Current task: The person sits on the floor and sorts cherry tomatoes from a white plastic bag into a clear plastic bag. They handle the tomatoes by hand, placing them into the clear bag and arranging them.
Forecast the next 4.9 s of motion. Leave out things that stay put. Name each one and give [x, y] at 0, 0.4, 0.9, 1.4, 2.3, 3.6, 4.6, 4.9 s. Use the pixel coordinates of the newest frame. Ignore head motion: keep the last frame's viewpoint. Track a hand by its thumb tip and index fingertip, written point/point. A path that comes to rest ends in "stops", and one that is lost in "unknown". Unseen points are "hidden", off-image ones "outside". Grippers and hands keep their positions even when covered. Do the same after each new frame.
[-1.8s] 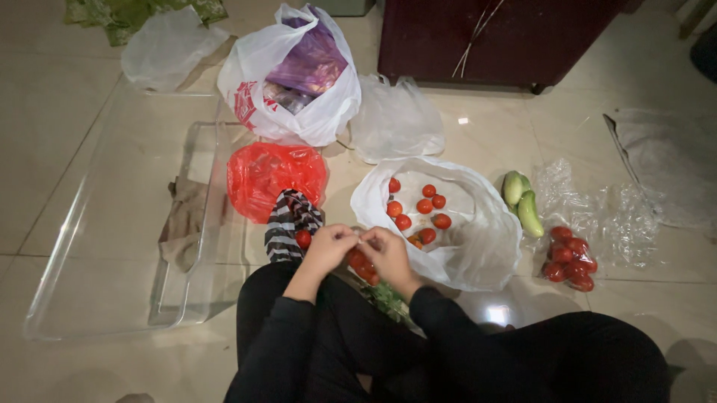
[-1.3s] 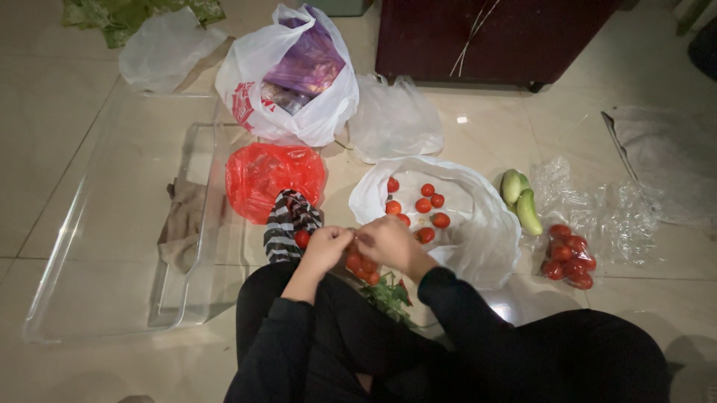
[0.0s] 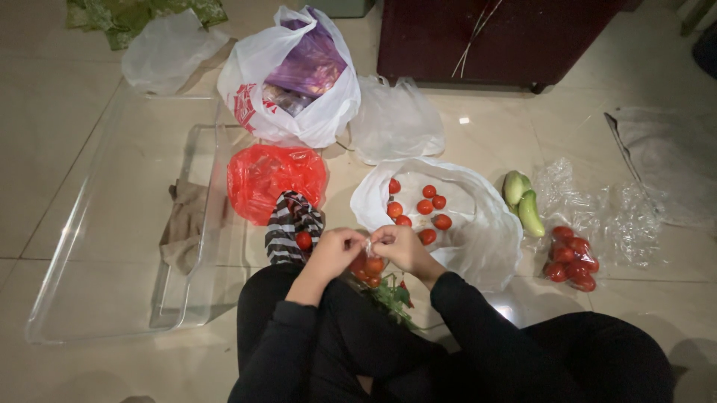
small clear tomato packaging bag: [367, 261] [355, 264] [349, 260] [351, 258] [353, 230] [460, 274] [454, 247] [456, 243]
bunch of cherry tomatoes: [367, 268] [355, 269] [349, 265] [351, 263] [354, 233] [467, 277] [461, 252] [464, 247]
left hand: [363, 247]/[363, 240] [346, 235]/[347, 241] [342, 232]/[344, 238] [344, 233]/[342, 235] [363, 237]/[343, 203] [452, 247]/[461, 253] [455, 241]/[449, 234] [454, 223]/[448, 227]
right hand: [374, 249]/[370, 246] [355, 247]/[353, 237] [347, 240]/[355, 234] [354, 240]/[355, 233] [363, 206]/[363, 199] [456, 232]/[451, 230] [466, 242]/[463, 237] [473, 245]/[474, 238]

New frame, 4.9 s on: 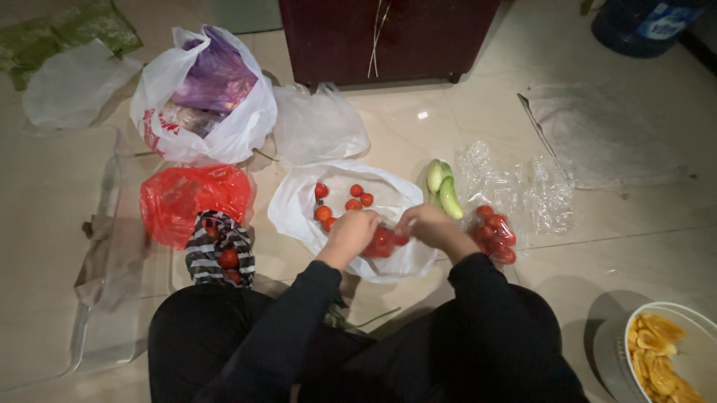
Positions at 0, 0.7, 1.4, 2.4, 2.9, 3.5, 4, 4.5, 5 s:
small clear tomato packaging bag: [384, 238] [391, 227] [381, 219] [394, 210] [392, 198] [286, 237] [163, 306] outside outside
bunch of cherry tomatoes: [383, 242] [390, 232] [383, 228] [391, 262] [380, 252] stops
left hand: [378, 219]/[374, 223] [385, 203]/[381, 198] [368, 201]/[366, 187] [391, 247]/[373, 207] [356, 215]/[357, 207] [289, 224]/[297, 214] [142, 302]/[147, 284] outside outside
right hand: [400, 237]/[401, 230] [406, 207]/[408, 204] [390, 210]/[391, 206] [412, 179]/[418, 178] [433, 182]/[432, 168] [301, 255]/[300, 239] [149, 305]/[143, 283] outside outside

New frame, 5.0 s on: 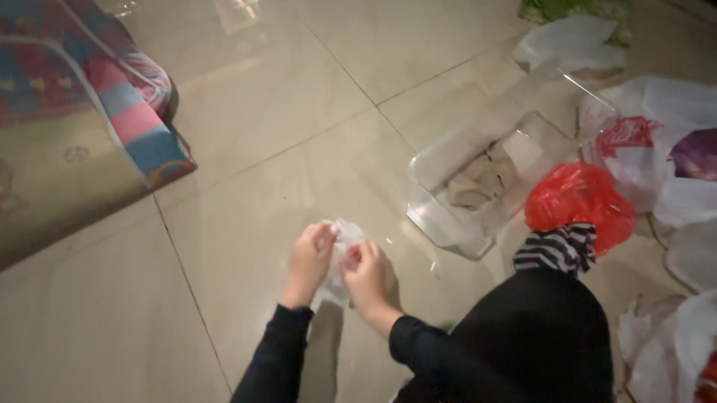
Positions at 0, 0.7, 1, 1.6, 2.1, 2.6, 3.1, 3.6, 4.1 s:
white plastic bag of green scraps: [336, 260] [379, 282] [379, 282] hidden hidden hidden hidden hidden hidden
left hand: [332, 232]/[333, 229] [520, 253]/[530, 220] outside outside outside outside outside outside outside
right hand: [343, 260]/[352, 256] [501, 259]/[506, 245] outside outside outside outside outside outside outside

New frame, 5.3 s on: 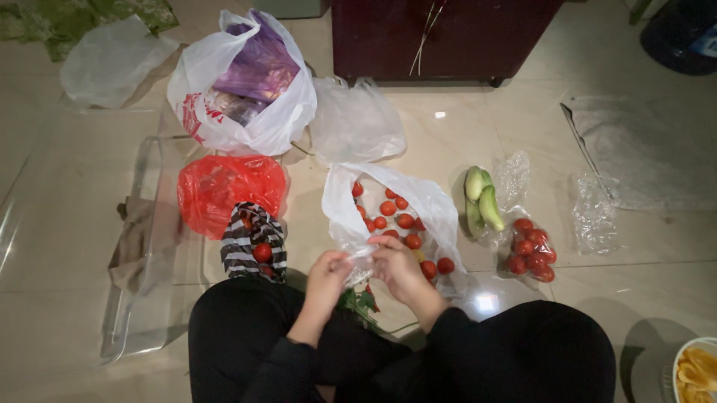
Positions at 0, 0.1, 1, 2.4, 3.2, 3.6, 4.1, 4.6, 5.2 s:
empty clear plastic bag: [358, 261] [354, 264] [370, 270] [355, 262] [357, 261] [356, 251] [347, 256] [361, 257] [364, 253]
left hand: [350, 263]/[349, 254] [335, 260]/[338, 251] [360, 266]/[368, 263] [342, 255]/[352, 240] [352, 261]/[348, 235] [336, 252]/[328, 226] [353, 258]/[333, 234] [347, 252]/[336, 233] [331, 263]/[323, 227]
right hand: [375, 253]/[371, 240] [370, 258]/[363, 246] [380, 252]/[381, 239] [370, 258]/[369, 251] [377, 247]/[374, 246] [403, 236]/[392, 236] [368, 260]/[368, 251] [393, 241]/[384, 242] [412, 232]/[393, 234]

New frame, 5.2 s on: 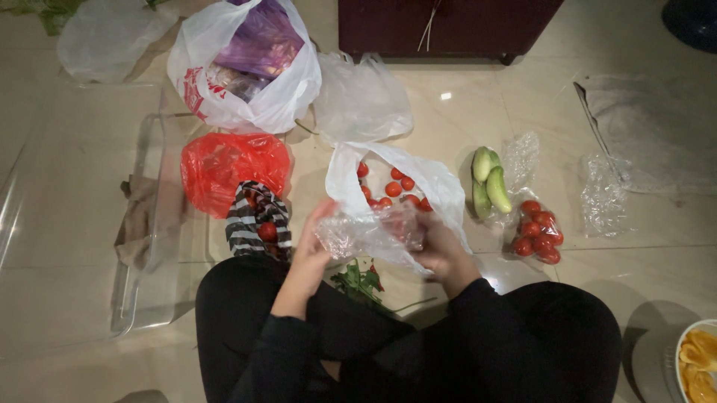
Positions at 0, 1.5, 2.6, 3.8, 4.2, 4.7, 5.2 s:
empty clear plastic bag: [367, 233] [359, 242] [313, 250] [371, 244] stops
orange tomato: hidden hidden [381, 228] [369, 210] [370, 215] stops
left hand: [334, 243]/[326, 206] [346, 236]/[352, 224] [351, 252]/[348, 222] [369, 235]/[359, 202] [368, 231]/[362, 205] stops
right hand: [417, 212]/[396, 214] [420, 236]/[416, 229] [392, 239]/[385, 227] [385, 211]/[374, 197] [379, 227]/[374, 203] stops

